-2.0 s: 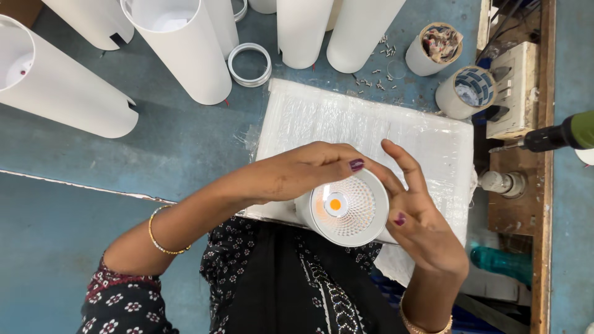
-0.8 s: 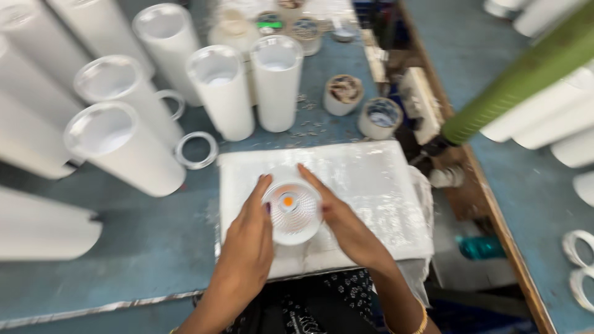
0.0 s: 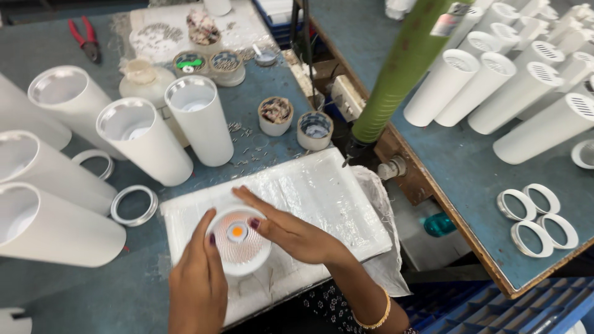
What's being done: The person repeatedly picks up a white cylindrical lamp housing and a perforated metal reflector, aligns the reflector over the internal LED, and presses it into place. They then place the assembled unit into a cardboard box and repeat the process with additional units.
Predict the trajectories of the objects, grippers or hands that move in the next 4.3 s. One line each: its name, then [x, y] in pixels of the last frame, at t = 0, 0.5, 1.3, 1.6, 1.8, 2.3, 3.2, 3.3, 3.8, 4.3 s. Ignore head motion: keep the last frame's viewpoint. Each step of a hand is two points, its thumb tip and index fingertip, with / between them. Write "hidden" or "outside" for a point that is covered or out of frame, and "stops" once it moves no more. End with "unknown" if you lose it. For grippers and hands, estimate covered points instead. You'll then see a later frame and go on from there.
white cylindrical lamp housing: [239, 243] [243, 241] [256, 228] [254, 234] [254, 230] [247, 227] [259, 217] [255, 220] [256, 214] [254, 204]
left hand: [210, 239]/[212, 212] [225, 239]/[215, 211] [226, 230]/[222, 207] [236, 221]/[222, 206] [220, 242]/[205, 208] [226, 222]/[204, 206] [225, 243]/[203, 208] [222, 233]/[209, 205] [221, 237]/[204, 204] [243, 211]/[211, 186]
right hand: [252, 222]/[235, 192] [254, 208]/[253, 199] [273, 204]/[262, 184] [267, 237]/[262, 199] [275, 201]/[264, 190] [261, 240]/[262, 193] [277, 196]/[278, 202] [273, 205]/[260, 190] [274, 188]/[277, 194] [274, 191]/[266, 173]

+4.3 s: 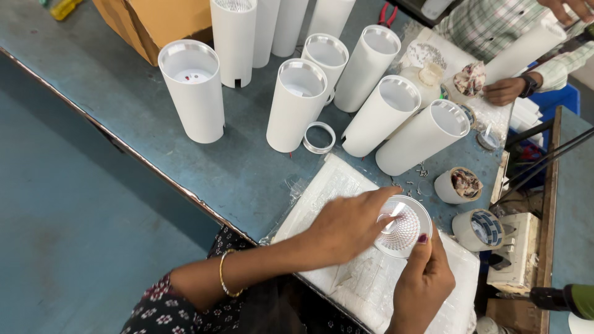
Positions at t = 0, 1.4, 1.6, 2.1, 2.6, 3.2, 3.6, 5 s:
white cylindrical lamp housing: [399, 227] [263, 11] [275, 18] [279, 48] [276, 45] stops
white cylindrical lamp housing: [195, 91] [195, 91] [195, 91] [195, 91] [195, 91] [200, 106] [327, 248] [360, 234]
left hand: [403, 226]/[395, 186] outside outside [300, 53]/[278, 18] [253, 28]/outside [231, 130]/[184, 95] [324, 261]/[315, 210] [182, 14]/outside
right hand: [425, 237]/[429, 219] [367, 242]/[357, 235] [366, 241]/[357, 235] [365, 247]/[354, 242] [364, 244]/[353, 240] [358, 236]/[350, 231] [329, 258]/[335, 240] [329, 253]/[348, 245]

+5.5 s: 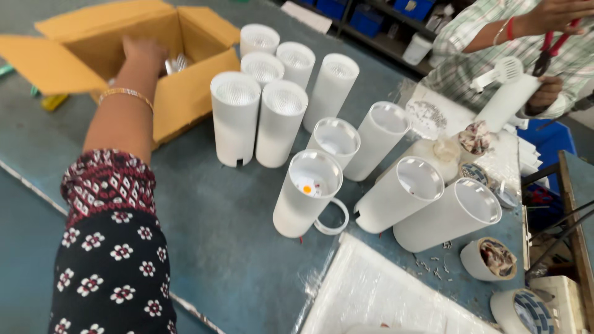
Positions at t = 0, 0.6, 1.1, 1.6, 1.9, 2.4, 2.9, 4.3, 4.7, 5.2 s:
white cylindrical lamp housing: [376, 330] [376, 330] [376, 330] [376, 330] [376, 330] [376, 330] [376, 330] outside outside outside
silver faceted reflector: hidden hidden [186, 66] [222, 174] outside outside outside outside outside outside
left hand: [168, 77]/[165, 56] [194, 89]/[194, 76] [190, 64]/[189, 45] [204, 259]/[228, 202] outside outside/[335, 318] outside/[338, 309] outside/[356, 297] outside outside
right hand: [346, 324]/[369, 313] outside/[369, 333] [335, 323]/[364, 312] outside outside outside outside outside outside outside

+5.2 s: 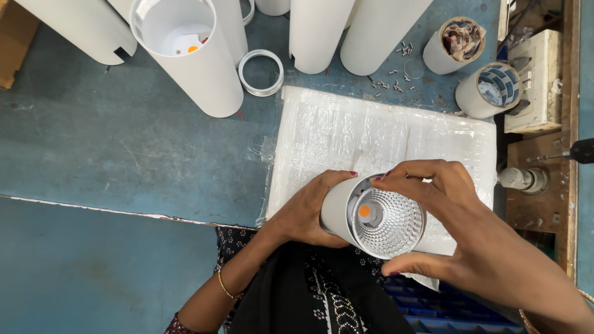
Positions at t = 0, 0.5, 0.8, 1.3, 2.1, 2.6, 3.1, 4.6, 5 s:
silver faceted reflector: [387, 220] [384, 217] [385, 216] [381, 220] [380, 215] [382, 213] [384, 205] [389, 209] [396, 194]
left hand: [348, 245]/[352, 175] [349, 245]/[353, 176] [350, 245]/[353, 176] [349, 246]/[352, 178] [345, 243]/[350, 173] [348, 240]/[349, 166] [349, 238]/[349, 162] [355, 243]/[360, 170] [358, 237]/[361, 163]
right hand: [390, 282]/[381, 186] [409, 247]/[401, 207] [401, 254]/[399, 203] [394, 268]/[390, 203] [403, 253]/[372, 199] [392, 250]/[363, 180] [386, 239]/[368, 174] [408, 241]/[389, 188] [299, 97]/[286, 72]

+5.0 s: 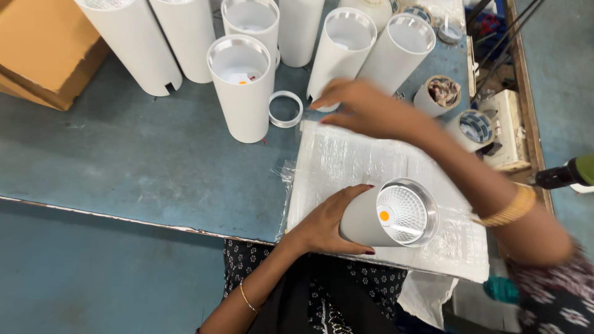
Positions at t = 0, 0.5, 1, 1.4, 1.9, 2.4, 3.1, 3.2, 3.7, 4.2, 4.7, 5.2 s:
white cylindrical lamp housing: [385, 214] [386, 224] [383, 227] [380, 223] [385, 222] [385, 219] [375, 221] [374, 220] [378, 216] [369, 211] stops
silver faceted reflector: [402, 213] [398, 224] [394, 228] [397, 224] [405, 221] [403, 220] [396, 220] [393, 217] [393, 215] [379, 203] [381, 201] [381, 193]
white threaded retaining ring: [285, 109] [353, 138] [402, 188] [431, 213] [412, 216] [409, 215] [401, 215] [400, 214] [404, 214] [397, 210] [395, 205] [395, 200]
left hand: [369, 256]/[369, 186] [365, 260]/[368, 192] [364, 263]/[366, 194] [365, 261]/[368, 192] [369, 261]/[370, 191] [369, 259]/[370, 191] [366, 258]/[368, 190] [365, 257]/[367, 189] [363, 254]/[364, 186] [362, 250]/[358, 182] stops
right hand: [320, 128]/[310, 108] [362, 144]/[353, 131] [397, 218]/[389, 178] [438, 259]/[419, 171] [407, 259]/[399, 179] [413, 261]/[382, 180] [380, 240]/[384, 172] [377, 231]/[394, 177] [430, 251]/[383, 199] [394, 249]/[382, 176] [377, 207]/[419, 191] [384, 224]/[396, 170]

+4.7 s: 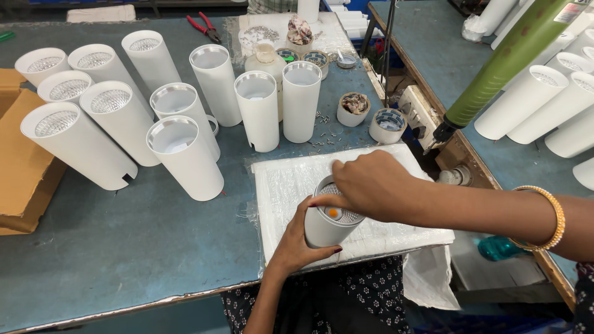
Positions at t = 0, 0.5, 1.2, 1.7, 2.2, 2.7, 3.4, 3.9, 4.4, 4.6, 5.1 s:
left hand: [339, 251]/[316, 193] [340, 252]/[317, 194] [343, 257]/[320, 198] [340, 257]/[317, 198] [339, 255]/[315, 197] [338, 255]/[315, 198] [337, 252]/[314, 196] [309, 192]/[323, 179] [325, 176]/[333, 172] [308, 179]/[332, 173] [312, 173]/[331, 169]
right hand: [324, 207]/[356, 183] [335, 219]/[332, 174] [335, 222]/[332, 170] [380, 222]/[309, 201] [362, 230]/[308, 187] [337, 216]/[345, 175] [344, 200]/[360, 184] [359, 210]/[340, 182] [354, 200]/[343, 150] [358, 195]/[336, 165] [355, 191]/[337, 166]

